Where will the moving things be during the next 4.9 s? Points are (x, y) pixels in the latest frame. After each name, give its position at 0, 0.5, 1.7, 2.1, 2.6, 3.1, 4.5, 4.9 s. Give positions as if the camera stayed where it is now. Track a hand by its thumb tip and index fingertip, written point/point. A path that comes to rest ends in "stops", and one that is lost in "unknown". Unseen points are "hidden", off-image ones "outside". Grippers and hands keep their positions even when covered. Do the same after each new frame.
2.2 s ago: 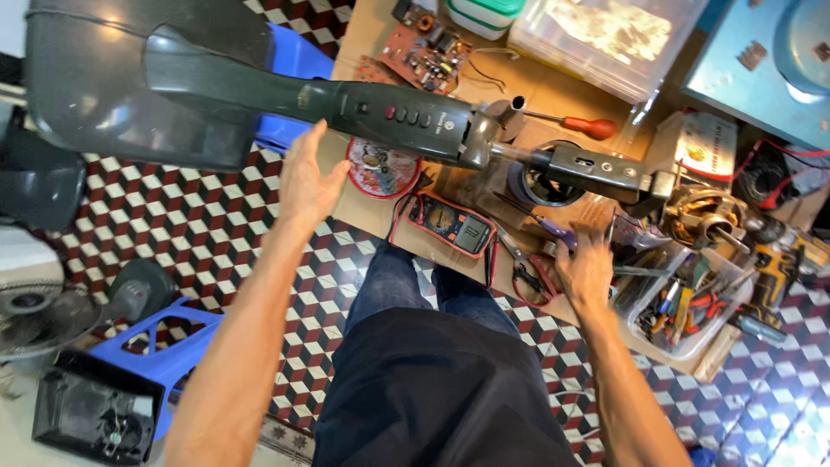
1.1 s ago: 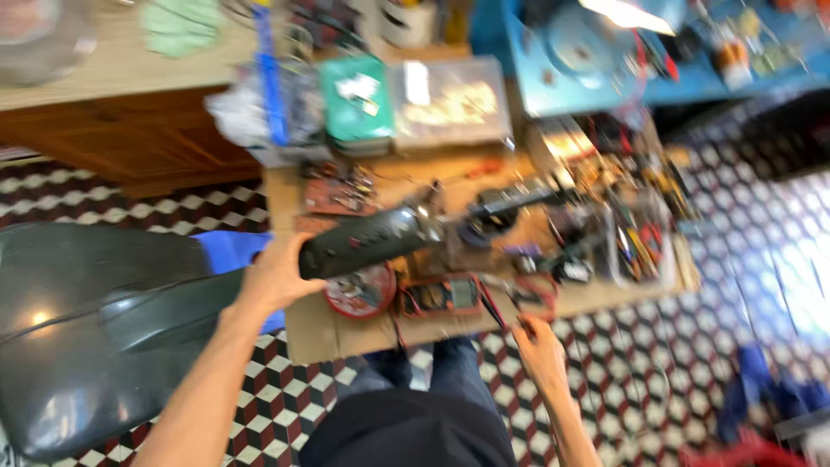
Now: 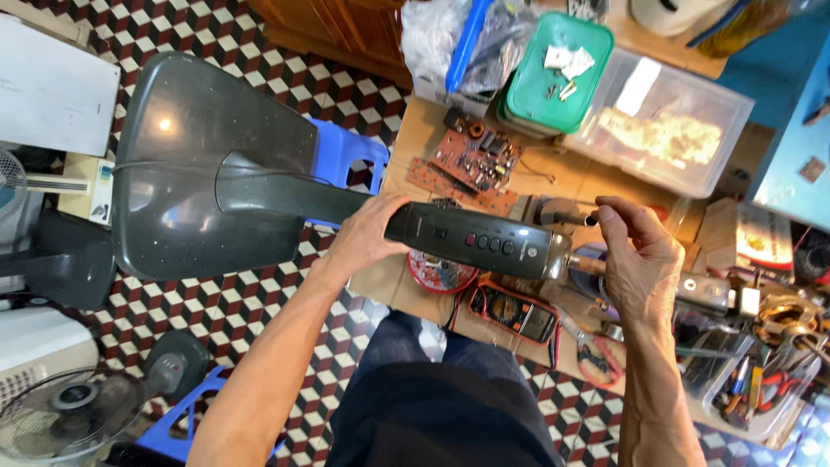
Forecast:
dark green pedestal fan stand: (357, 211) (355, 195) (378, 214) (380, 206) (394, 194) (393, 197) (387, 214) (387, 216)
long red-handled screwdriver: (607, 195) (607, 195) (607, 195) (613, 205) (588, 213) (609, 213) (414, 301) (371, 289)
left hand: (408, 247)/(406, 196) (410, 237)/(422, 182) (488, 261)/(505, 199) (498, 274)/(521, 206) (508, 268)/(528, 208) (514, 267)/(536, 202) (417, 249)/(415, 197) (382, 282)/(394, 295)
right hand: (606, 210)/(602, 198) (661, 341)/(656, 329) (540, 311)/(557, 300) (616, 217)/(611, 208) (592, 219)/(604, 204) (622, 215)/(621, 213) (401, 325)/(419, 293) (335, 308)/(366, 289)

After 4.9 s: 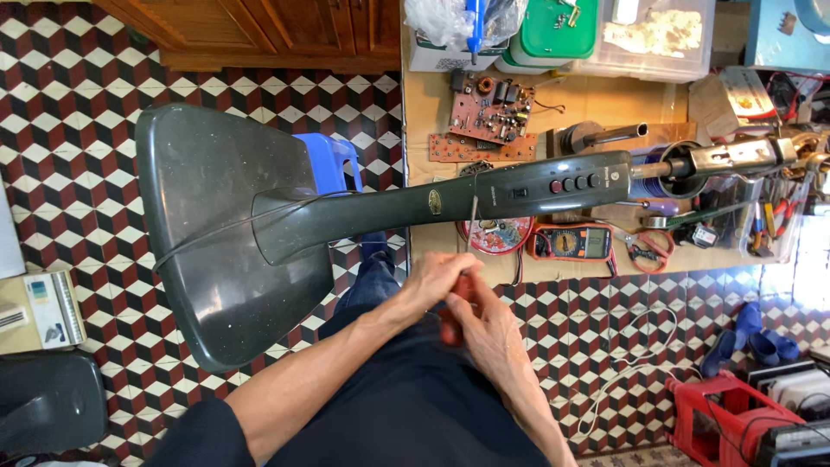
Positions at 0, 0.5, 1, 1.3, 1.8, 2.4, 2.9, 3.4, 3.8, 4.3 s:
long red-handled screwdriver: (464, 270) (447, 227) (452, 228) (459, 222) (470, 174) (474, 172) (470, 166) (449, 215) (449, 218) (457, 229)
left hand: (471, 261)/(476, 269) (440, 236)/(436, 239) (442, 237)/(440, 229) (454, 229)/(445, 226) (496, 221)/(464, 166) (495, 217)/(464, 167) (492, 218)/(463, 164) (450, 223)/(441, 212) (446, 223)/(441, 223) (450, 240)/(449, 241)
right hand: (456, 296)/(467, 271) (634, 217)/(636, 195) (599, 204)/(595, 140) (596, 198)/(588, 142) (588, 205)/(585, 141) (577, 207)/(583, 144) (581, 204)/(581, 144) stops

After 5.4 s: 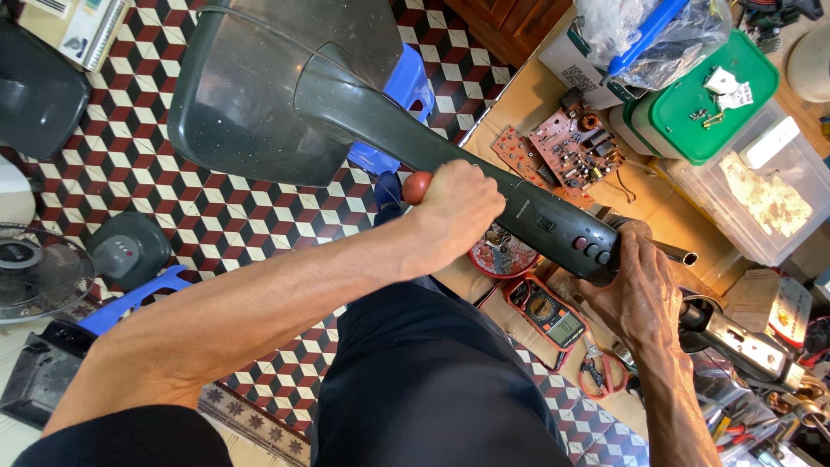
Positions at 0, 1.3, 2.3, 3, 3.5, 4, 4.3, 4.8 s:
dark green pedestal fan stand: (469, 171) (477, 180) (477, 184) (486, 182) stops
long red-handled screwdriver: (434, 191) (494, 196) (489, 200) (482, 194) (480, 178) (476, 190) (484, 190) (486, 180)
left hand: (473, 212)/(469, 217) (451, 195)/(460, 190) (469, 204)/(455, 198) (468, 189)/(459, 182) (462, 178)/(451, 172) (454, 193)/(443, 187) (459, 198)/(454, 192) (470, 178)/(457, 172)
right hand: (577, 281)/(623, 229) (496, 200)/(486, 199) (587, 291)/(637, 240) (585, 293)/(642, 240) (593, 290)/(637, 236) (589, 288)/(642, 236) stops

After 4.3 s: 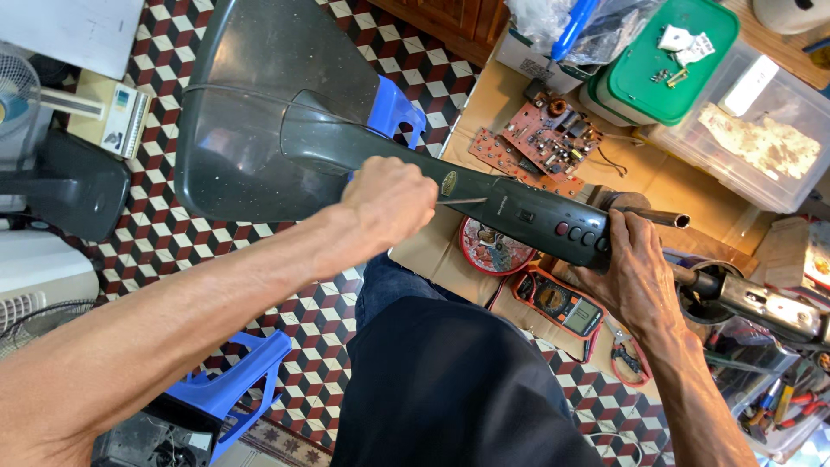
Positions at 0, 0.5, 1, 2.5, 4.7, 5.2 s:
dark green pedestal fan stand: (449, 184) (447, 189) (466, 196) (483, 206) hidden (525, 234)
long red-handled screwdriver: (441, 201) (438, 192) (498, 289) (688, 358) (535, 330) (533, 332)
left hand: (419, 213)/(414, 209) (422, 194)/(410, 192) (500, 313)/(513, 293) (612, 285)/(658, 223) unknown
right hand: (577, 267)/(613, 208) (572, 269)/(610, 211) (539, 313)/(521, 288) (653, 345)/(630, 344) (530, 345)/(519, 336) (529, 346)/(516, 335)

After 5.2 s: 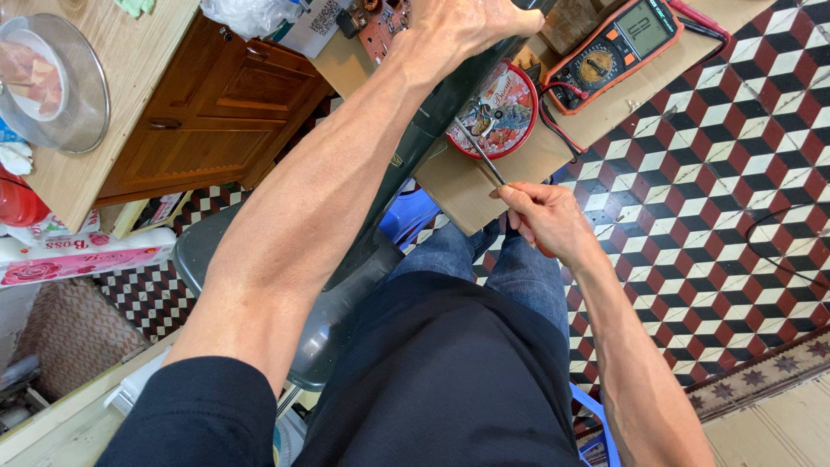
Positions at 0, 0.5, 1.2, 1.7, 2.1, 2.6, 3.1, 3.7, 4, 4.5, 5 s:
dark green pedestal fan stand: (410, 149) (395, 165) (373, 189) (331, 184) (337, 168) (348, 173) (360, 155) (359, 154) (360, 159) (364, 162) (366, 169)
long red-handled screwdriver: (499, 179) (516, 176) (484, 193) (497, 207) (593, 155) (648, 55) outside outside outside outside outside
right hand: (508, 190)/(498, 196) (522, 192)/(525, 180) (492, 204)/(491, 189) (507, 214)/(510, 213) (582, 181)/(578, 187) (637, 65)/(627, 86) outside outside outside outside outside

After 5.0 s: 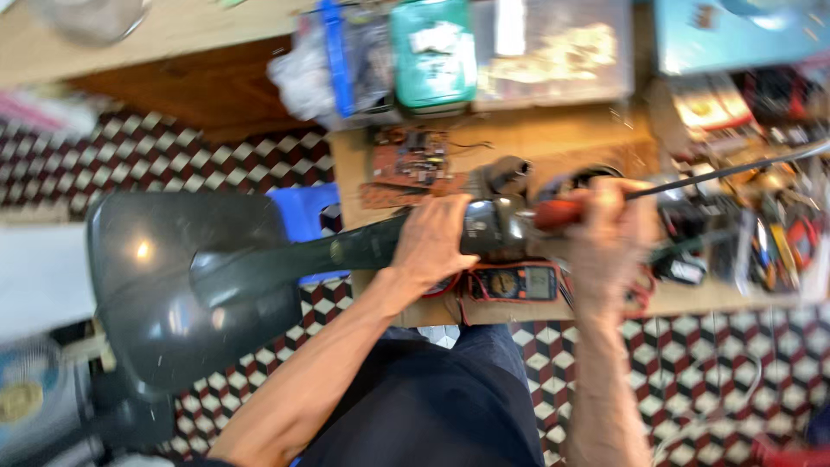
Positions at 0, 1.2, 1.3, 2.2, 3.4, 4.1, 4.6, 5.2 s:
dark green pedestal fan stand: (340, 252) (291, 267) (289, 266) (304, 260) (278, 277) (276, 256) (302, 253) (302, 253)
long red-handled screwdriver: (635, 195) (451, 201) (448, 202) (486, 191) (454, 223) (595, 331) (603, 224) (594, 188)
small black box with white label: (685, 269) (685, 269) (685, 269) (685, 269) (685, 269) (685, 269) (685, 269) (663, 247)
left hand: (473, 256)/(465, 196) (370, 272)/(345, 224) (370, 272)/(346, 226) (378, 271)/(349, 221) (366, 287)/(341, 231) (344, 205)/(355, 205) (350, 261)/(344, 244) (333, 323)/(327, 314)
right hand: (580, 185)/(572, 191) (451, 263)/(433, 198) (452, 264)/(432, 197) (475, 253)/(457, 188) (424, 278)/(426, 219) (571, 360)/(577, 353) (598, 240)/(605, 222) (657, 257)/(681, 233)

